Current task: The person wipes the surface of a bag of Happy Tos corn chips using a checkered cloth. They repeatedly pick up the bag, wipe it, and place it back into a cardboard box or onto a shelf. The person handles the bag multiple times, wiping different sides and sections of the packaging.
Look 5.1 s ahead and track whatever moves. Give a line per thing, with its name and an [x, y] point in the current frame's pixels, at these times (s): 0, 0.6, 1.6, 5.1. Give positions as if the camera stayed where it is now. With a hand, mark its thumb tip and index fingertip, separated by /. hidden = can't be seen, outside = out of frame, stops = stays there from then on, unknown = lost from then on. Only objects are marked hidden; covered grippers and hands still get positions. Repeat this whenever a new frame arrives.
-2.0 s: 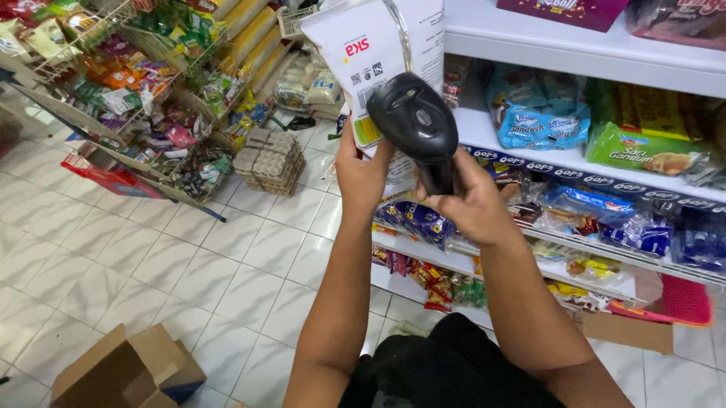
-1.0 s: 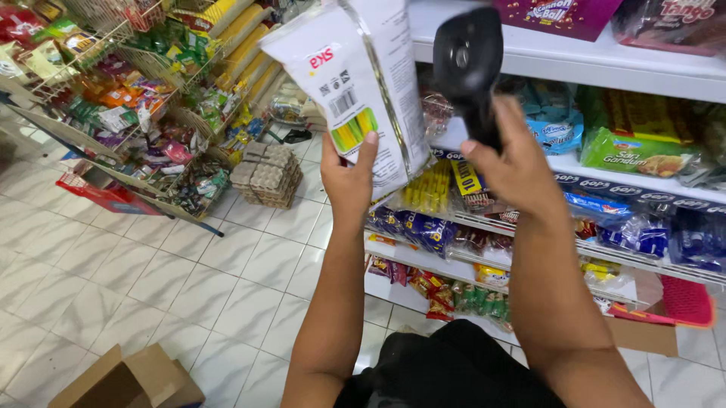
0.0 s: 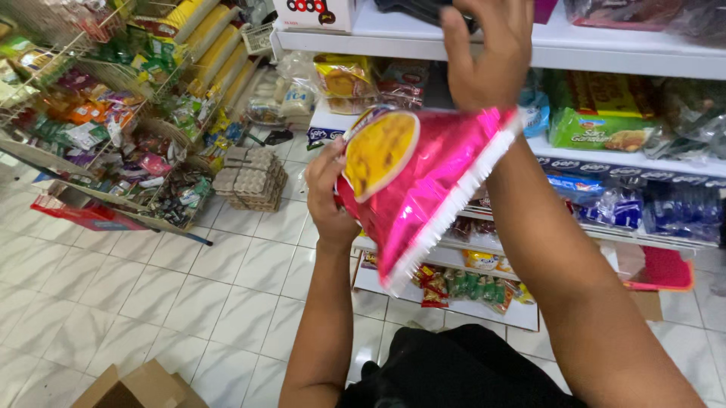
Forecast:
red Happy Tos corn chips bag: [417, 181] [300, 246] outside hidden
left hand: [370, 184]/[341, 159] [280, 292]/[272, 264] outside unknown
right hand: [458, 46]/[460, 46] [341, 265]/[319, 213] outside unknown

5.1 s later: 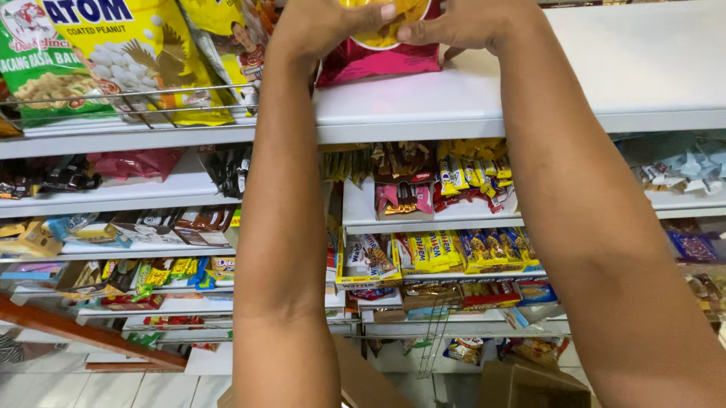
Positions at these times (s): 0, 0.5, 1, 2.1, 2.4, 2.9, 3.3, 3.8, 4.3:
right hand: [401, 36]/[409, 16] [401, 41]/[420, 36] [514, 158]/[515, 151] outside [363, 407]/[364, 401] outside/[312, 373] outside outside outside

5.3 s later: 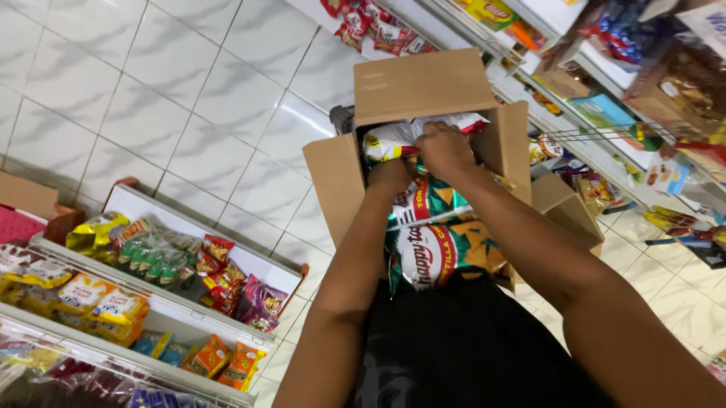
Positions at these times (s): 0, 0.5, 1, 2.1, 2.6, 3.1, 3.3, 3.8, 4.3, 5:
red Happy Tos corn chips bag: [420, 134] [536, 165] [655, 270] outside outside outside outside outside outside outside
beige wiping cloth: [422, 259] [422, 259] [422, 259] hidden [598, 321] [580, 302] [586, 314] [631, 322] [705, 386] [592, 348]
green Happy Tos tortilla chips bag: [431, 198] [456, 183] [436, 163] stops
left hand: [414, 172]/[407, 172] [429, 187]/[413, 152] [435, 191]/[419, 172] [530, 330]/[529, 281] [573, 341]/[576, 309] [587, 337]/[586, 302] [591, 342]/[601, 313] [639, 373]/[644, 335] [650, 374]/[656, 336] [631, 360]/[644, 330]
right hand: [424, 150]/[422, 148] [550, 165]/[564, 159] [607, 242]/[614, 244] [615, 370]/[596, 343] [644, 366]/[644, 349] [614, 371]/[624, 359] [633, 374]/[660, 348] [687, 369]/[664, 343] outside [644, 401]/outside

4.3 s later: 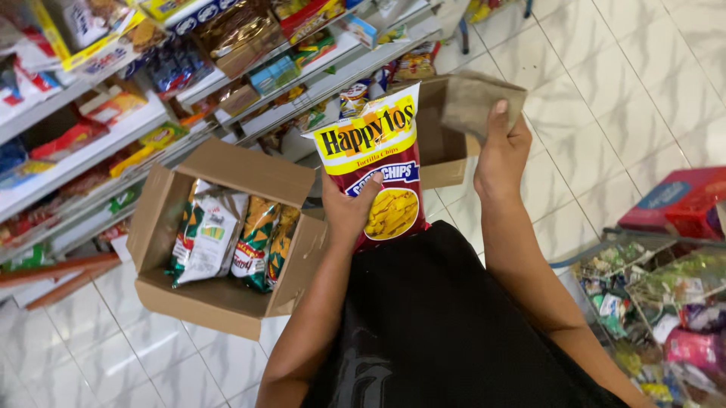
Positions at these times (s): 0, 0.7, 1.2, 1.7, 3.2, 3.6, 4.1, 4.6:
red Happy Tos corn chips bag: [375, 168] [394, 169] [397, 173] [395, 157] [514, 124] [539, 152] [464, 147] [446, 161]
beige wiping cloth: [479, 105] [424, 185] [426, 180] [427, 159] hidden hidden [448, 107] [423, 122]
left hand: [379, 176]/[350, 155] [396, 173]/[377, 148] [410, 180]/[385, 149] [405, 160]/[390, 133] [522, 130]/[506, 113] [540, 162]/[520, 143] [471, 148]/[449, 140] [457, 170]/[438, 154]
right hand: [506, 106]/[488, 96] [415, 188]/[454, 151] [410, 176]/[438, 144] [421, 153]/[429, 120] [558, 94]/[567, 51] [484, 100]/[495, 105] [519, 92]/[489, 79] [421, 101]/[436, 98]

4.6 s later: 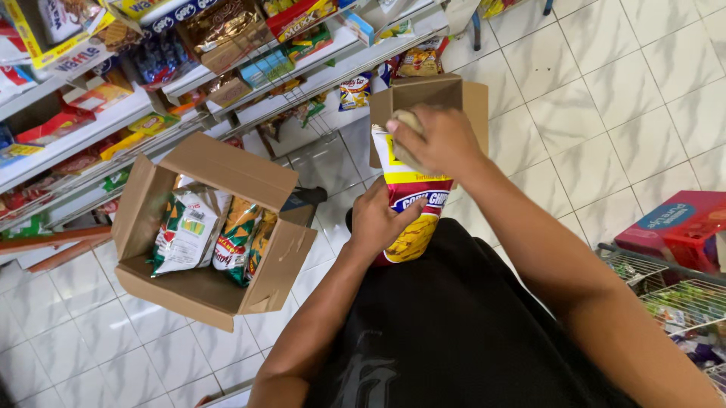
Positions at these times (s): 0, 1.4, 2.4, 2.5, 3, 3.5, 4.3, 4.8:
red Happy Tos corn chips bag: [413, 190] [322, 203] [394, 145] [393, 133] [392, 117] [424, 119] [351, 138] [365, 156]
beige wiping cloth: [406, 136] [404, 124] [436, 81] [456, 66] [438, 130] [446, 67] [435, 170] [367, 132]
left hand: [423, 201]/[406, 182] [324, 202]/[312, 188] [389, 158]/[381, 137] [388, 145]/[382, 133] [378, 108]/[385, 109] [395, 100]/[404, 104] [322, 132]/[350, 117] [326, 146]/[348, 141]
right hand: [391, 129]/[411, 123] [419, 96]/[395, 96] [461, 49]/[424, 65] [494, 24]/[451, 43] [435, 154]/[418, 106] [439, 97]/[423, 52] [440, 180]/[401, 148] [368, 147]/[338, 117]

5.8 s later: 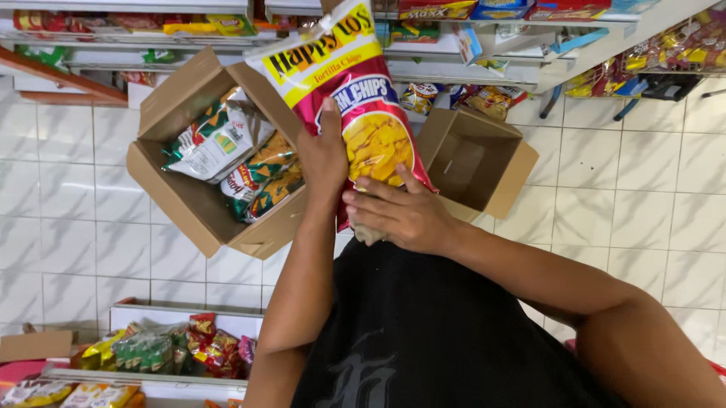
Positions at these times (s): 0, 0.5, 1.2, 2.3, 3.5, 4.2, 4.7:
red Happy Tos corn chips bag: [346, 113] [334, 111] [392, 104] [447, 103] [430, 109] [301, 130] [243, 134]
beige wiping cloth: [369, 229] [359, 133] [448, 115] [487, 194] [521, 162] [394, 177] [369, 131]
left hand: [330, 102]/[315, 99] [324, 116]/[331, 131] [369, 132]/[382, 117] [386, 94]/[407, 84] [366, 123]/[387, 91] [287, 158]/[302, 130] [219, 148]/[227, 128]
right hand: [374, 228]/[354, 211] [354, 176]/[340, 134] [454, 129]/[451, 90] [487, 214]/[470, 194] [561, 131]/[541, 101] [413, 138]/[403, 161] [414, 103]/[370, 97]

